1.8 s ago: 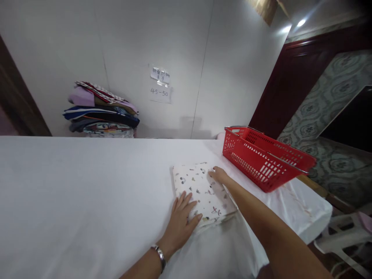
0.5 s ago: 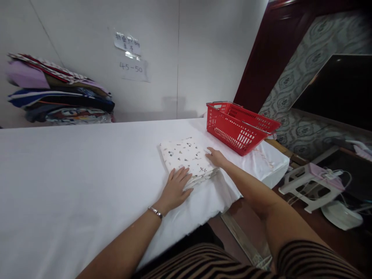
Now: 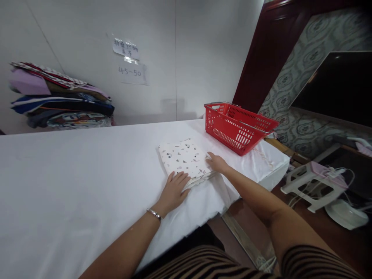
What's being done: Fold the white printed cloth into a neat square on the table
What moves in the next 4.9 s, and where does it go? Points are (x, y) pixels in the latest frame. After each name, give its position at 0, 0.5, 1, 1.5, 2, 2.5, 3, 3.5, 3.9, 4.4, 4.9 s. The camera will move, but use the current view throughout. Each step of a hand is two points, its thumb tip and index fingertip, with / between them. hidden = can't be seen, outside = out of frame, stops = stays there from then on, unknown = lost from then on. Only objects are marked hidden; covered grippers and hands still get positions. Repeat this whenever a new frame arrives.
white printed cloth: (185, 159) (185, 159) (185, 159) (184, 165) (153, 176) (141, 168) (136, 165) (140, 167) stops
left hand: (188, 189)/(192, 179) (183, 189)/(190, 180) (186, 189)/(187, 180) (172, 175)/(167, 168) unknown
right hand: (207, 160)/(208, 153) (209, 162)/(211, 156) (209, 163)/(211, 158) (206, 164)/(209, 162) (185, 176)/(183, 163) (177, 156)/(179, 160) (182, 165)/(183, 167) (183, 171)/(181, 170) (182, 169)/(181, 170) (180, 166)/(179, 165) (177, 164)/(179, 162)

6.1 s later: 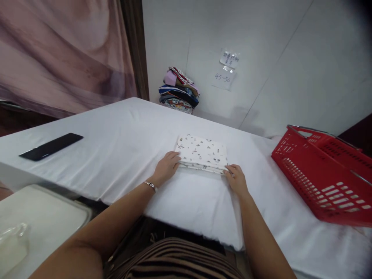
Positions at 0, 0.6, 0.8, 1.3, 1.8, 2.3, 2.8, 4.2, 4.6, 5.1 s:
left hand: (178, 162)/(182, 160) (178, 164)/(180, 160) (173, 159)/(172, 161) (174, 162)/(173, 165) (175, 163)/(173, 166) (178, 141)/(175, 146) (180, 141)/(179, 143) (171, 158)/(172, 158) (172, 169)/(173, 168) (172, 166)/(173, 163)
right hand: (226, 171)/(224, 167) (228, 173)/(226, 170) (232, 170)/(230, 170) (229, 171)/(230, 170) (204, 155)/(204, 151) (183, 153)/(186, 147) (183, 153)/(184, 147) (177, 165)/(176, 160) (179, 160)/(178, 163) (178, 166)/(177, 162)

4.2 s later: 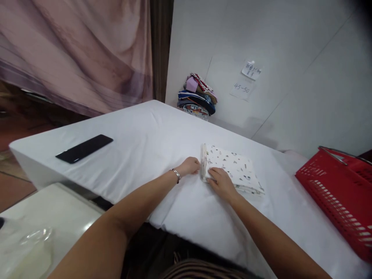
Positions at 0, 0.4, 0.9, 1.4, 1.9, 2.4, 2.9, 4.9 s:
left hand: (200, 169)/(200, 169) (204, 182)/(203, 181) (204, 179)/(204, 176) (204, 177)/(201, 178) (203, 179)/(202, 182) (204, 174)/(203, 177) (206, 173)/(204, 173) (213, 166)/(205, 162)
right hand: (209, 179)/(206, 173) (213, 174)/(209, 176) (209, 180)/(207, 174) (215, 173)/(215, 175) (214, 174)/(212, 173) (213, 176)/(210, 172) unknown

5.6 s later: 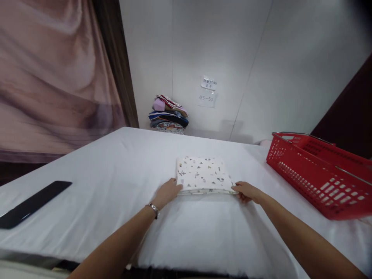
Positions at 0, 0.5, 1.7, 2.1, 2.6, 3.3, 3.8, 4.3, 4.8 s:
white printed cloth: (204, 175) (205, 176) (212, 173) (209, 168) stops
left hand: (181, 186)/(177, 182) (183, 170)/(178, 171) (187, 164)/(185, 168) (186, 176)/(183, 181) (190, 189)/(187, 190) (189, 186)/(187, 189) (187, 187)/(186, 191) (185, 182)/(186, 186) (190, 188)/(187, 190)

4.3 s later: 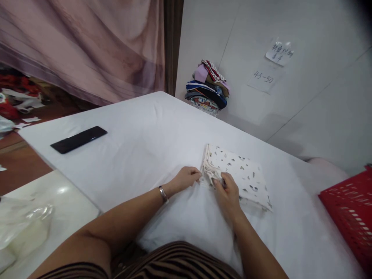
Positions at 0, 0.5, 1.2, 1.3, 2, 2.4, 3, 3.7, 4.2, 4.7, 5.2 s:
white printed cloth: (237, 174) (237, 174) (237, 176) (238, 176) (240, 178) (235, 179) (234, 179) (228, 178) stops
left hand: (201, 176)/(201, 180) (204, 183)/(200, 184) (209, 168)/(202, 177) (208, 169)/(202, 179) (213, 177)/(212, 174) (206, 185)/(203, 173) (204, 182)/(198, 175) (202, 182)/(195, 172) (200, 184)/(200, 168) (194, 198)/(205, 189) (193, 193)/(203, 187)
right hand: (216, 181)/(216, 181) (218, 181)/(217, 179) (220, 180)/(220, 180) (220, 180)/(220, 179) (220, 180)/(220, 176) (214, 185)/(213, 180) (207, 191)/(204, 185) (263, 196)/(263, 192) (260, 221)/(257, 201) (268, 215)/(252, 201) (260, 211)/(254, 199)

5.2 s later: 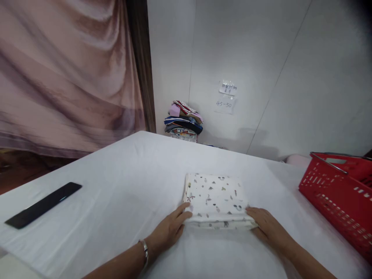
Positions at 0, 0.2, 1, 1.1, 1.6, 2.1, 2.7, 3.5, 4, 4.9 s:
white printed cloth: (216, 200) (218, 202) (215, 221) (215, 221) (214, 217) (215, 215) (212, 218) (211, 217) stops
left hand: (183, 228)/(192, 217) (181, 221)/(191, 211) (194, 185)/(190, 185) (194, 185)/(191, 185) (194, 182)/(191, 184) (191, 178)/(188, 175) (189, 178)/(188, 179) stops
right hand: (254, 226)/(244, 214) (259, 225)/(249, 211) (240, 197)/(239, 187) (241, 197)/(239, 187) (238, 198)/(238, 190) (240, 192)/(242, 185) (205, 185)/(201, 182) (193, 181)/(190, 180) (192, 182)/(190, 183) (192, 180)/(190, 180)

